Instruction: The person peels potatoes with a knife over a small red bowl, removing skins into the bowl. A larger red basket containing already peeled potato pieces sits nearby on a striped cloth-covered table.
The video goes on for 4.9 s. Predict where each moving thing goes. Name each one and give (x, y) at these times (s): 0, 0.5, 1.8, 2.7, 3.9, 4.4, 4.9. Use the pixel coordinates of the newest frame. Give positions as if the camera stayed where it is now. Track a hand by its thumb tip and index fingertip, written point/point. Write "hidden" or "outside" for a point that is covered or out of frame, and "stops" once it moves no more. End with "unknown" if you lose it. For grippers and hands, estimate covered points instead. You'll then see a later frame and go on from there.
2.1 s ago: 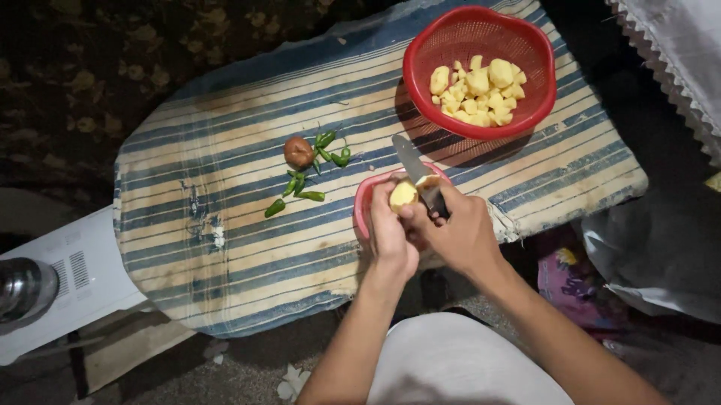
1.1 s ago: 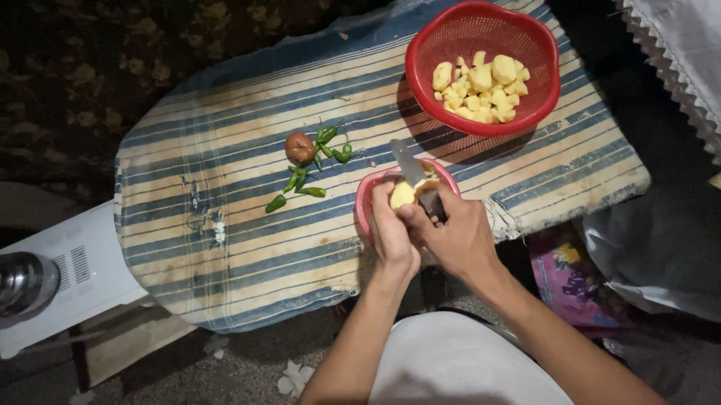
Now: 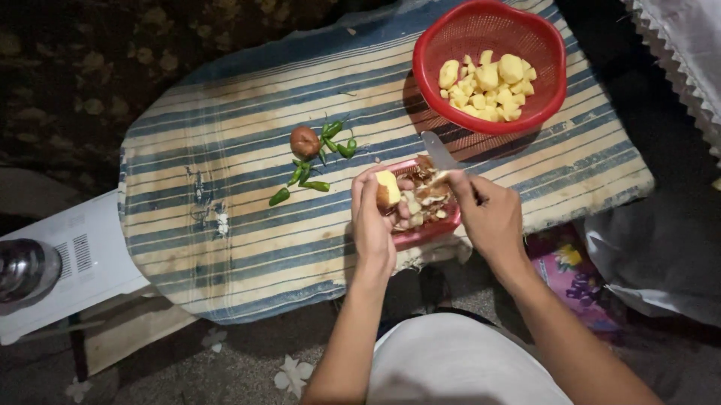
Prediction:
kitchen knife with black handle: (448, 166) (464, 155) (401, 201) (409, 199) (411, 193) (405, 191) (401, 201)
small peeled potato: (386, 189) (384, 194) (394, 231) (404, 223) (407, 214) (401, 211) (401, 214)
left hand: (368, 178)/(383, 173) (378, 189)/(380, 189) (412, 233)/(396, 213) (389, 197)/(412, 194) (398, 179)/(417, 188) (390, 178)/(401, 174) (386, 179)/(396, 177)
right hand: (454, 176)/(458, 192) (469, 170)/(471, 192) (398, 246)/(420, 222) (405, 229)/(415, 220) (408, 227)/(435, 206) (399, 229)/(419, 195) (401, 222)/(416, 214)

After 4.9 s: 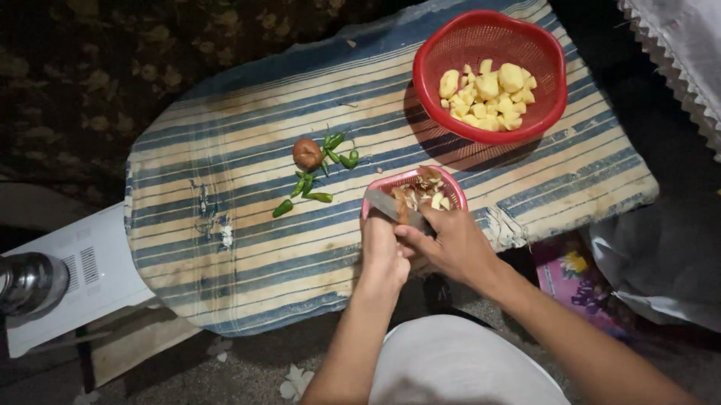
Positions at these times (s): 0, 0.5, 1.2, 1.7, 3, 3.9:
kitchen knife with black handle: (400, 211) (410, 198) (419, 184) (444, 161) (424, 188) (407, 197)
small peeled potato: (400, 224) (400, 213) (405, 192) (421, 182) (378, 210) (388, 217)
left hand: (384, 189)/(394, 187) (384, 187)/(405, 197) (384, 185)/(402, 177) (423, 193)/(420, 169) (363, 197)/(383, 199) (366, 198)/(388, 180)
right hand: (400, 233)/(415, 224) (401, 227)/(433, 218) (418, 203)/(418, 212) (433, 187)/(443, 190) (444, 198)/(452, 197) (397, 227)/(407, 212)

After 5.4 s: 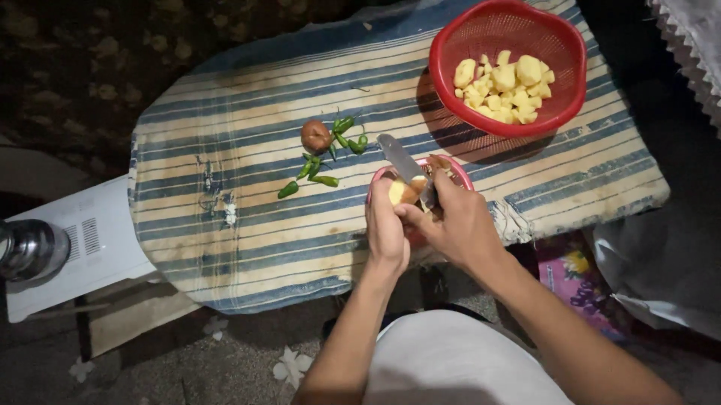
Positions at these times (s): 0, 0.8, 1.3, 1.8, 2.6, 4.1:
kitchen knife with black handle: (410, 171) (425, 169) (420, 174) (414, 184) (414, 180) (447, 179)
small peeled potato: (402, 194) (396, 188) (404, 192) (403, 196) (404, 196) (383, 197)
left hand: (382, 177)/(404, 169) (376, 180)/(407, 172) (385, 181)/(410, 178) (380, 188)/(405, 190) (383, 186)/(404, 185) (370, 188)/(393, 189)
right hand: (399, 210)/(432, 187) (424, 195)/(424, 200) (402, 215)/(435, 193) (407, 212)/(429, 204) (402, 214)/(425, 190) (439, 205)/(462, 192)

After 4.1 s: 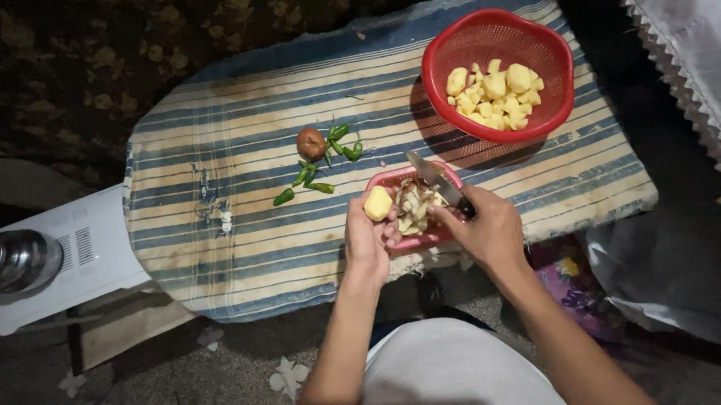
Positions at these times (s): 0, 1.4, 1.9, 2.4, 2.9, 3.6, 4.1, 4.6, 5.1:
kitchen knife with black handle: (439, 183) (590, 127) (500, 119) (420, 113) (389, 110) (387, 112) (394, 114) (425, 110) (452, 128)
small peeled potato: (377, 204) (459, 106) (466, 94) stops
brown unpeeled potato: (311, 144) (311, 144) (311, 144) (311, 144) (298, 137) (318, 141) (311, 104) (360, 124) (394, 147)
left hand: (365, 194)/(387, 195) (527, 121)/(482, 85) (412, 147)/(410, 144) (323, 149)/(317, 145) (310, 145)/(301, 128) (332, 157)/(315, 124) (333, 124)/(297, 88) (358, 103)/(366, 100) (375, 126)/(394, 126)
right hand: (433, 209)/(454, 196) (577, 149)/(581, 153) (491, 140)/(494, 146) (410, 133)/(422, 143) (377, 125)/(390, 134) (375, 126)/(393, 132) (385, 130)/(399, 141) (417, 130)/(423, 135) (444, 163)/(461, 149)

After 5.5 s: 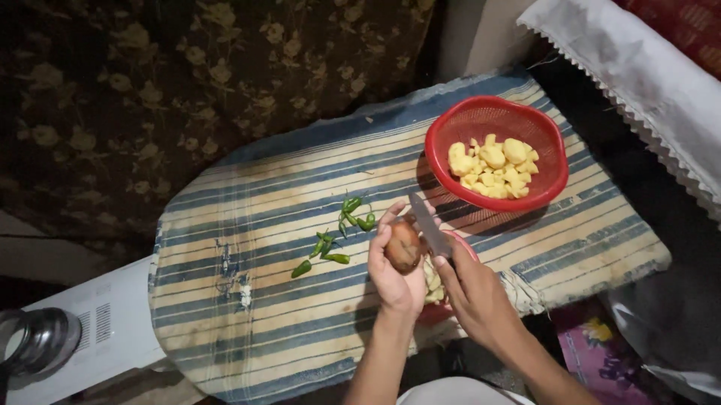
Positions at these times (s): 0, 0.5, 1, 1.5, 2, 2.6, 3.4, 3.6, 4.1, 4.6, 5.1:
kitchen knife with black handle: (431, 230) (435, 219) (442, 226) (451, 236) (458, 231) (453, 237) (452, 235) (449, 233) (442, 237) (439, 233) (444, 237)
brown unpeeled potato: (402, 245) (406, 252) (425, 259) (432, 267) (439, 265) (437, 272) (434, 266) (431, 264) (424, 266) stops
left hand: (387, 230)/(403, 203) (391, 237)/(414, 209) (416, 245)/(457, 217) (433, 247)/(476, 228) (438, 250)/(474, 236) (440, 250)/(476, 228) (419, 252)/(442, 243) (417, 249)/(445, 244) (414, 248)/(440, 246) (410, 242)/(418, 264) (410, 244)/(428, 239)
right hand: (441, 262)/(441, 235) (447, 257)/(450, 240) (430, 264)/(456, 242) (444, 265)/(462, 257) (445, 267)/(473, 244) (453, 265)/(458, 268) (438, 274)/(454, 262) (436, 269)/(456, 261) (431, 273)/(453, 258) (442, 266)/(455, 251) (449, 266)/(466, 266)

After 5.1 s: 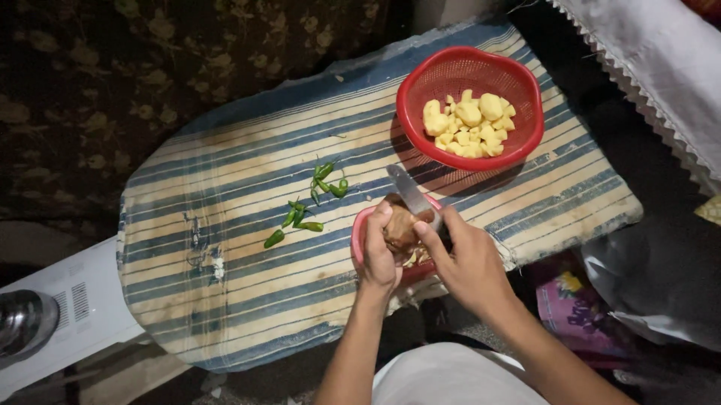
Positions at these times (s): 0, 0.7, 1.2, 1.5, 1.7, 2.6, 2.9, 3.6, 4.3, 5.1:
brown unpeeled potato: (400, 228) (402, 230) (402, 229) (398, 229) (396, 232) (404, 228) (403, 226) (397, 227) (397, 220) (399, 211)
left hand: (383, 207)/(402, 201) (385, 214)/(404, 207) (381, 214)/(398, 207) (380, 214)/(394, 216) (379, 216)/(395, 220) (384, 214)/(410, 201) (386, 210)/(393, 227) (381, 208)/(401, 213) (372, 207)/(398, 197) (380, 205)/(401, 196)
right hand: (420, 228)/(438, 227) (406, 237)/(432, 230) (392, 256)/(430, 216) (391, 254)/(426, 220) (388, 254)/(419, 214) (394, 248)/(437, 235) (398, 245)/(432, 230) (400, 239)/(408, 236) (397, 236)/(414, 210) (405, 227)/(413, 232)

